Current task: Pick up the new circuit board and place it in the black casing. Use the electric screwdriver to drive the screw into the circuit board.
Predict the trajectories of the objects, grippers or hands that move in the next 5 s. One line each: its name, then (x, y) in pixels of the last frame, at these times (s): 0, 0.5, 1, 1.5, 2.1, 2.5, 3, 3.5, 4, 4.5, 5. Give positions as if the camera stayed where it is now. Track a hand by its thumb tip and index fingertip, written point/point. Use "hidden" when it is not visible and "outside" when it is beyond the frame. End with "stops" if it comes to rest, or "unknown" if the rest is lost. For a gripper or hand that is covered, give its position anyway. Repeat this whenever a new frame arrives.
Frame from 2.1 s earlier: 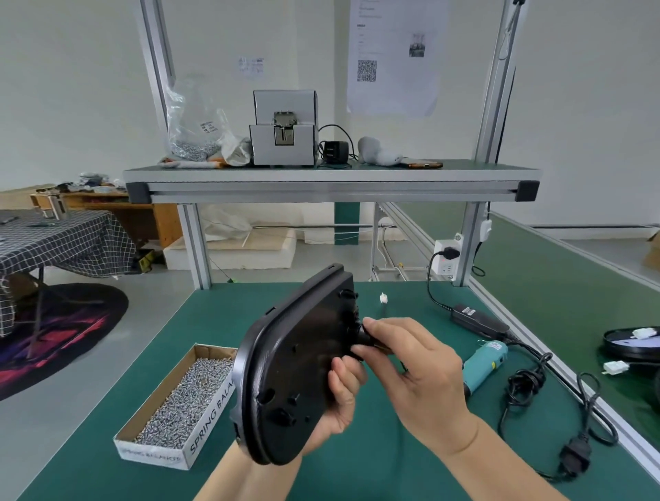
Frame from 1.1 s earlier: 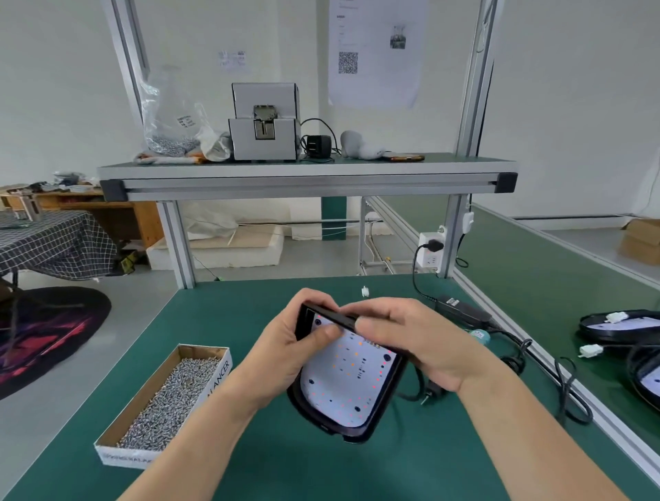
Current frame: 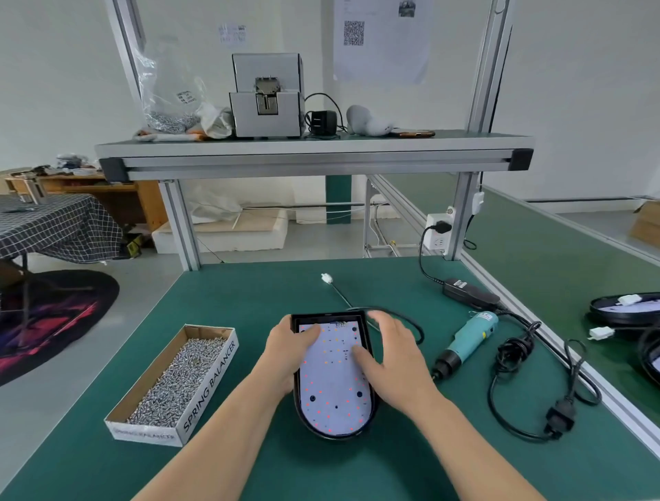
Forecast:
black casing with white circuit board: (333, 374) (324, 383) (326, 382) (326, 382) (327, 380) (326, 381) (327, 381) (334, 392) stops
teal electric screwdriver: (465, 344) (465, 344) (465, 344) (465, 344) (465, 344) (465, 344) (465, 344) (465, 344) (465, 344) (462, 338) (424, 304)
pinch of small silver screws: hidden hidden hidden hidden hidden (186, 363) (266, 346) (319, 352) hidden hidden hidden
left hand: (318, 325)/(315, 319) (312, 336)/(310, 334) (312, 339)/(311, 342) (192, 348)/(202, 347) (190, 367)/(195, 372) (191, 361)/(188, 365) (271, 334)/(275, 332) (328, 331)/(336, 332) (344, 364)/(348, 366) (336, 362)/(341, 362) (335, 368)/(342, 364)
right hand: (355, 346)/(369, 311) (369, 329)/(362, 336) (349, 359)/(369, 371) (349, 363)/(362, 369) (349, 363)/(361, 369) (350, 364)/(362, 368) (350, 364)/(364, 372) (349, 363)/(363, 373) (360, 356)/(368, 347) (448, 334)/(475, 336) (409, 277)/(409, 278)

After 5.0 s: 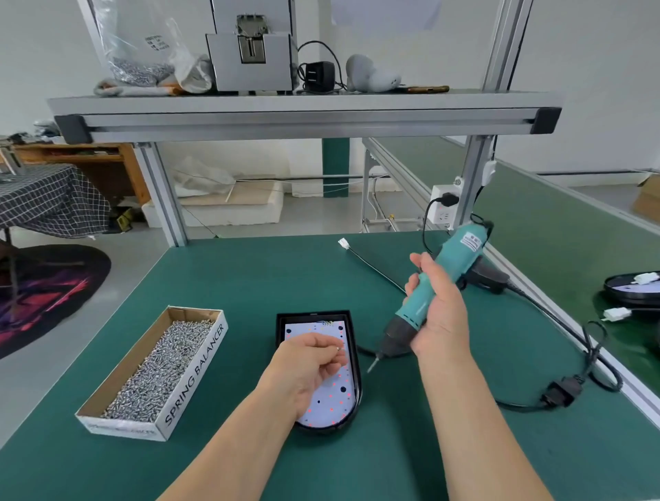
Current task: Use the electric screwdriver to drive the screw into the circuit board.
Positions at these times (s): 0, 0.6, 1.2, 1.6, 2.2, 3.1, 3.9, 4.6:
teal electric screwdriver: (433, 287) (418, 279) (420, 277) (424, 281) (410, 255) (384, 257) (382, 257) (377, 257)
left hand: (332, 354)/(340, 350) (330, 353)/(335, 345) (330, 353)/(335, 345) (331, 350)/(335, 340) (340, 346)/(326, 341) (341, 347)/(333, 327) stops
right hand: (417, 255)/(416, 257) (399, 250)/(410, 263) (399, 252)/(411, 265) (403, 255)/(413, 270) (385, 234)/(393, 252) (358, 242)/(365, 262) (356, 244)/(364, 262) (352, 242)/(358, 261)

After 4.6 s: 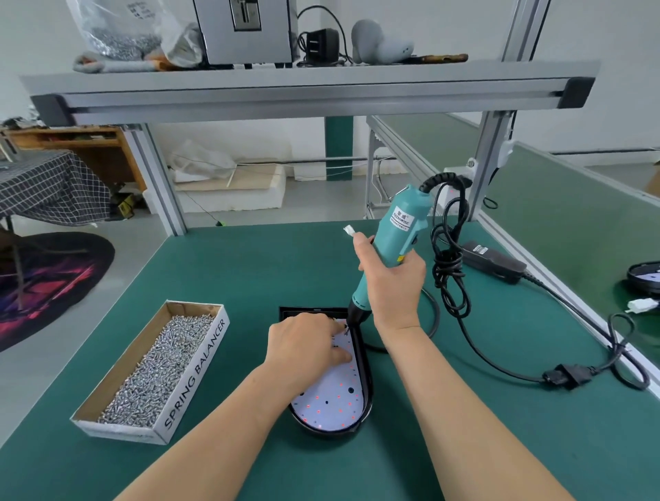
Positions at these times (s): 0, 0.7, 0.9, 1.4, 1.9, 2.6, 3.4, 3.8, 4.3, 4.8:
black casing with white circuit board: (333, 377) (333, 388) (333, 388) (333, 388) (333, 388) (327, 374) (324, 372) (322, 379) (325, 403) (331, 459)
teal electric screwdriver: (389, 251) (477, 273) (483, 281) (488, 299) (498, 298) (451, 305) (397, 310) (389, 306) (467, 293) (476, 335)
pinch of small silver screws: hidden (314, 352) (319, 362) (330, 402) (346, 372) hidden hidden hidden hidden hidden
left hand: (350, 345)/(345, 323) (310, 365)/(328, 350) (317, 366)/(336, 363) (338, 377)/(361, 387) (345, 373)/(366, 374) (313, 348)/(286, 380) (318, 370)/(302, 374) (320, 367)/(303, 373) (314, 352)/(290, 382) (251, 371)/(258, 371)
right hand: (360, 234)/(367, 254) (454, 237)/(462, 254) (461, 244)/(468, 260) (462, 261)/(470, 279) (473, 260)/(482, 278) (418, 276)/(422, 299) (363, 290)/(373, 318) (356, 290)/(375, 321) (445, 258)/(447, 278) (466, 301)/(468, 318)

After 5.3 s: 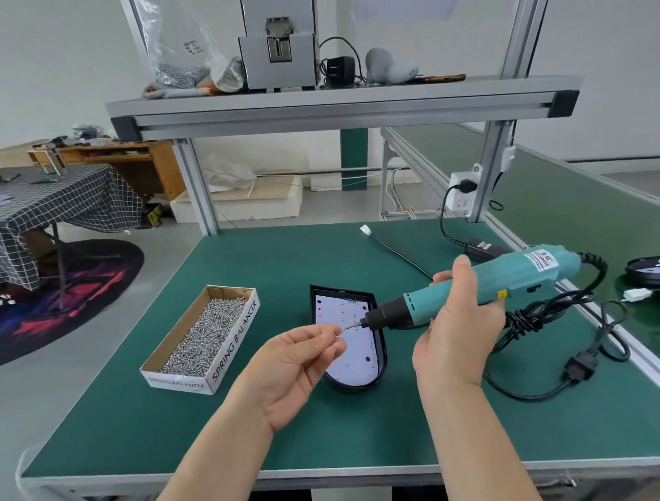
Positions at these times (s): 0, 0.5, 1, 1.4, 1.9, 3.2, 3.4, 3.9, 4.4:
black casing with white circuit board: (351, 339) (351, 339) (351, 339) (351, 339) (351, 339) (337, 326) (335, 326) (337, 329) (344, 328)
teal electric screwdriver: (472, 287) (472, 283) (469, 285) (465, 290) (470, 290) (350, 223) (347, 224) (336, 222) (410, 185)
pinch of small silver screws: (338, 333) (341, 335) (344, 339) (350, 340) (351, 337) hidden hidden hidden hidden
left hand: (333, 338)/(340, 334) (342, 338)/(335, 338) (350, 348)/(337, 341) (361, 353)/(338, 345) (374, 348)/(357, 310) (334, 327)/(331, 334) (334, 328)/(335, 333) stops
right hand: (460, 258)/(465, 270) (463, 254)/(468, 261) (459, 257)/(463, 270) (457, 263)/(459, 278) (465, 263)/(466, 279) (338, 221)/(347, 229) (334, 222)/(345, 231) (323, 226)/(337, 236) (397, 173)/(406, 182)

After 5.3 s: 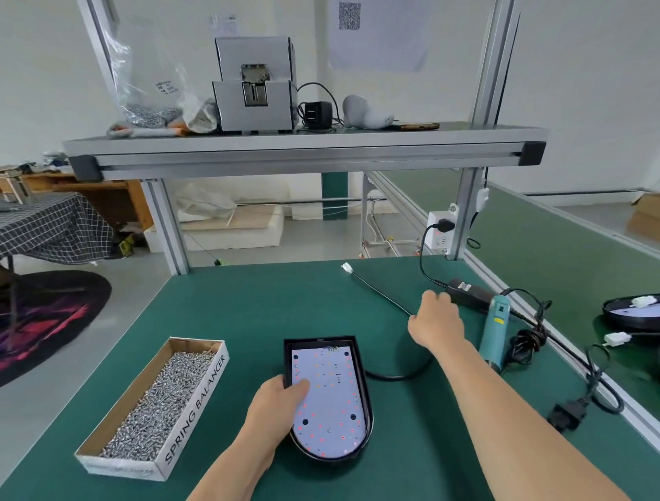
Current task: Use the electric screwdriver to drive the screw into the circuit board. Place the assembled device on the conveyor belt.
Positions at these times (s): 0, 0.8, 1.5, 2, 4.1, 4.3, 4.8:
black casing with white circuit board: (328, 398) (312, 378) (317, 384) (351, 381) hidden hidden hidden
left hand: (309, 383)/(316, 390) (293, 374)/(295, 383) (300, 375)/(304, 371) (337, 368)/(339, 360) unknown
right hand: (417, 317)/(426, 301) (393, 374)/(371, 350) (377, 383)/(351, 370) (358, 385)/(353, 366) unknown

